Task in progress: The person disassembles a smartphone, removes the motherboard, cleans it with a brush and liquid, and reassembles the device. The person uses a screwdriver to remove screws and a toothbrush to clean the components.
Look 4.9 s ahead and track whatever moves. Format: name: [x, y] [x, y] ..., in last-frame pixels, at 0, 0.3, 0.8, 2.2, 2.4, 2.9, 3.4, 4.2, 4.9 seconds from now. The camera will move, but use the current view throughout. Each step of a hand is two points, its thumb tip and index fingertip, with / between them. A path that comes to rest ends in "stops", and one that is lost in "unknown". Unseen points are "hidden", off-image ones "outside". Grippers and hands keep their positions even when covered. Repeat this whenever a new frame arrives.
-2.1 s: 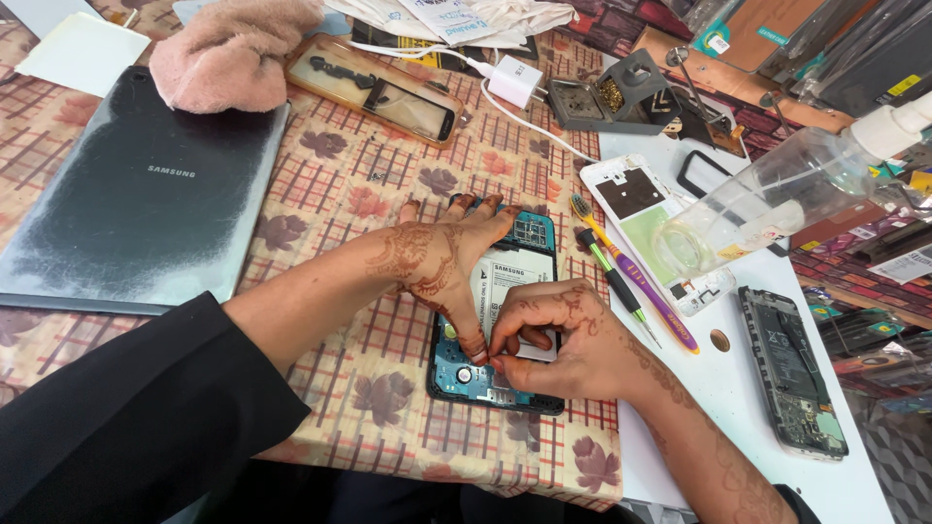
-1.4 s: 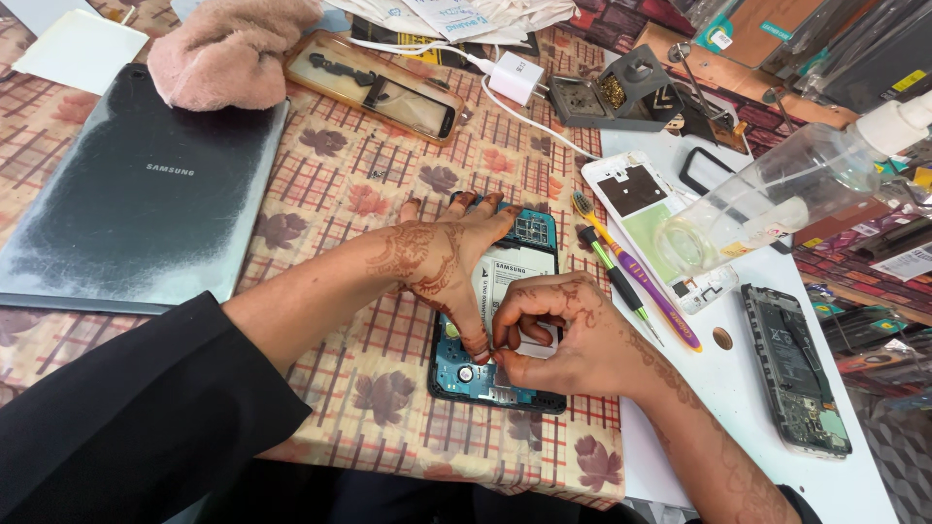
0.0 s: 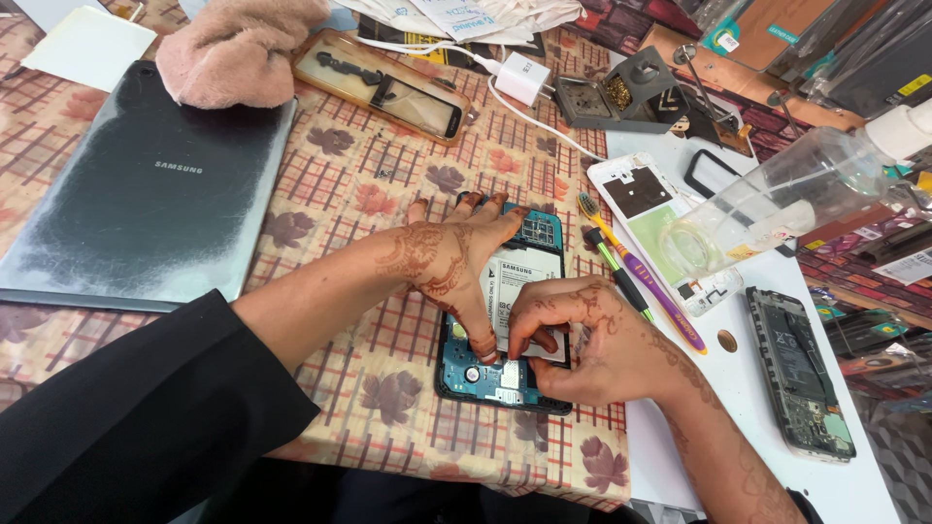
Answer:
green and black screwdriver: [625, 282] [625, 282] [625, 282] [625, 282] [625, 282] [625, 282] hidden hidden [671, 268]
left hand: [476, 363]/[514, 210] [474, 356]/[516, 215] [476, 361]/[523, 209] [475, 356]/[523, 211] [474, 361]/[514, 211] [479, 363]/[507, 216] [487, 363]/[507, 213] [481, 365]/[514, 216] [489, 337]/[510, 201]
right hand: [536, 371]/[520, 359] [545, 357]/[509, 352] [545, 363]/[508, 362] [551, 361]/[507, 355] [550, 361]/[510, 355] [535, 369]/[509, 362] [588, 286]/[566, 280] [622, 243]/[632, 229] [698, 219]/[623, 250]

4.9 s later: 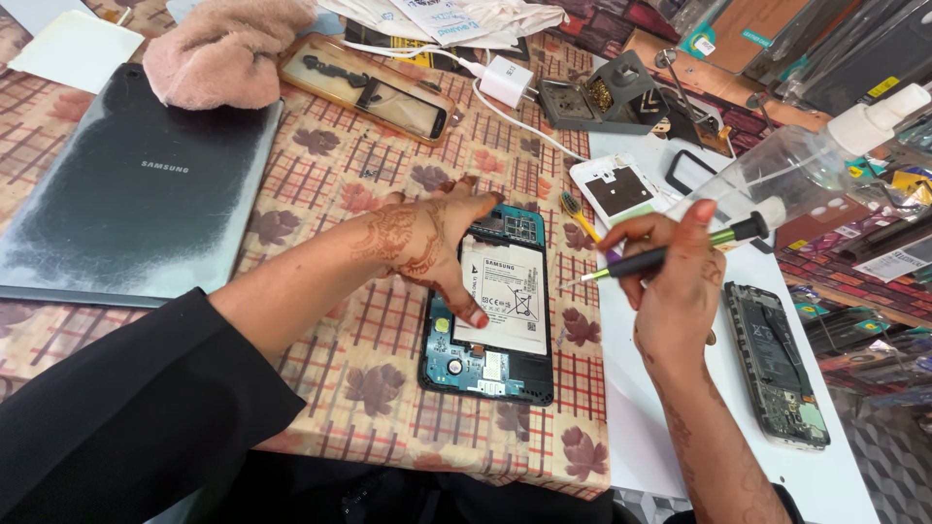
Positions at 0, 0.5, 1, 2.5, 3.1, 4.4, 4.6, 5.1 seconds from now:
green and black screwdriver: [644, 261] [517, 300] [518, 325] [506, 276] [513, 273] [510, 273] [509, 271] [543, 245]
left hand: [472, 331]/[493, 199] [455, 226]/[461, 174] [449, 185]/[440, 144] [469, 234]/[459, 160] [449, 310]/[491, 175] [456, 349]/[480, 204] [454, 350]/[480, 204] [465, 339]/[475, 175]
right hand: [666, 212]/[599, 244] [490, 353]/[487, 322] [487, 360]/[489, 345] [480, 357]/[483, 296] [479, 360]/[494, 295] [487, 358]/[489, 293] [489, 356]/[489, 291] [521, 271]/[517, 240]

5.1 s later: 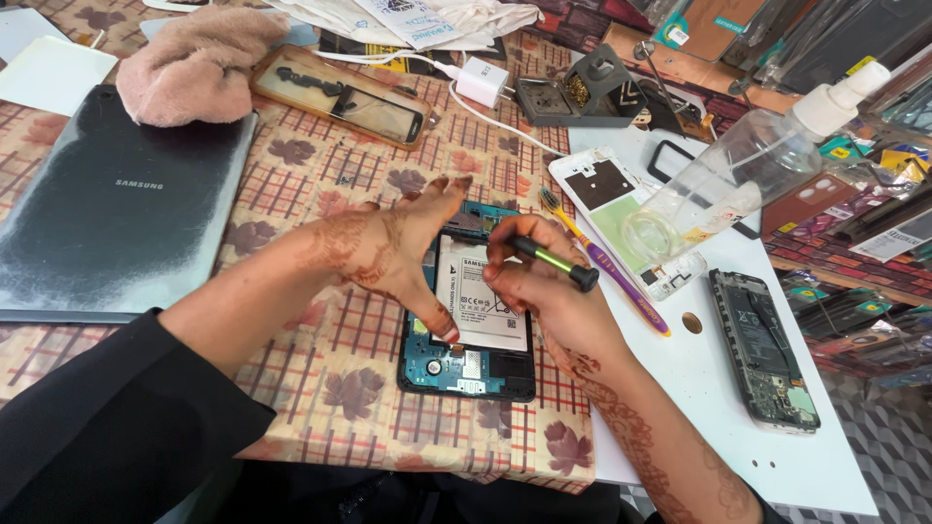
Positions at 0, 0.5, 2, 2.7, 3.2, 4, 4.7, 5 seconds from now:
green and black screwdriver: [520, 245] [500, 249] [470, 261] [469, 264] [459, 275] [458, 268] [463, 256] [498, 236]
left hand: [446, 342]/[452, 178] [348, 185]/[346, 145] [375, 203]/[361, 178] [361, 197]/[350, 187] [364, 201]/[357, 184] [372, 196]/[347, 175] [357, 203]/[336, 172] [350, 201]/[336, 168]
right hand: [498, 271]/[493, 240] [498, 234]/[502, 238] [451, 352]/[445, 284] [449, 357]/[440, 293] [451, 362]/[439, 308] [451, 358]/[448, 299] [457, 302]/[449, 278] [540, 219]/[485, 225]

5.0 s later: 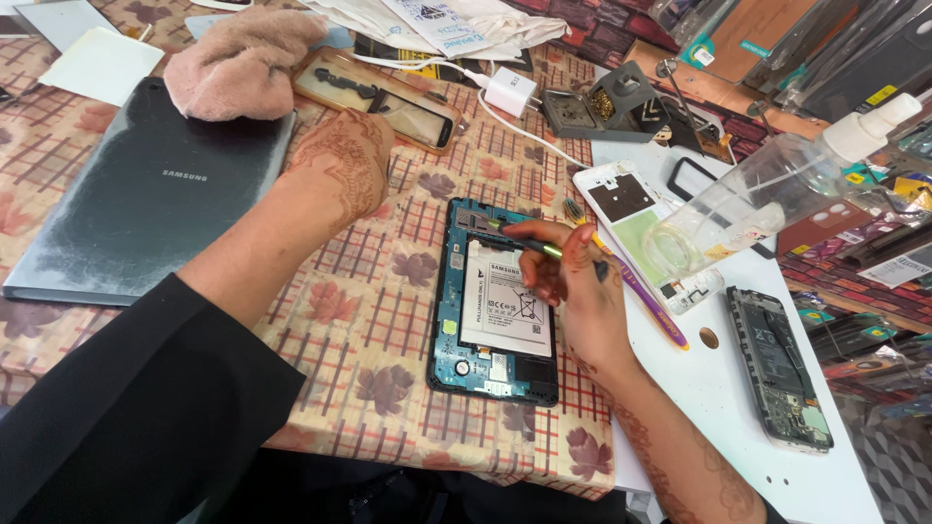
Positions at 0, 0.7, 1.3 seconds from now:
green and black screwdriver: [530, 243] [503, 248] [491, 255]
left hand: [381, 201]/[369, 168] [396, 208]/[394, 186] [396, 229]/[401, 208]
right hand: [574, 228]/[516, 231] [500, 262]/[506, 241] [498, 267]/[495, 251]

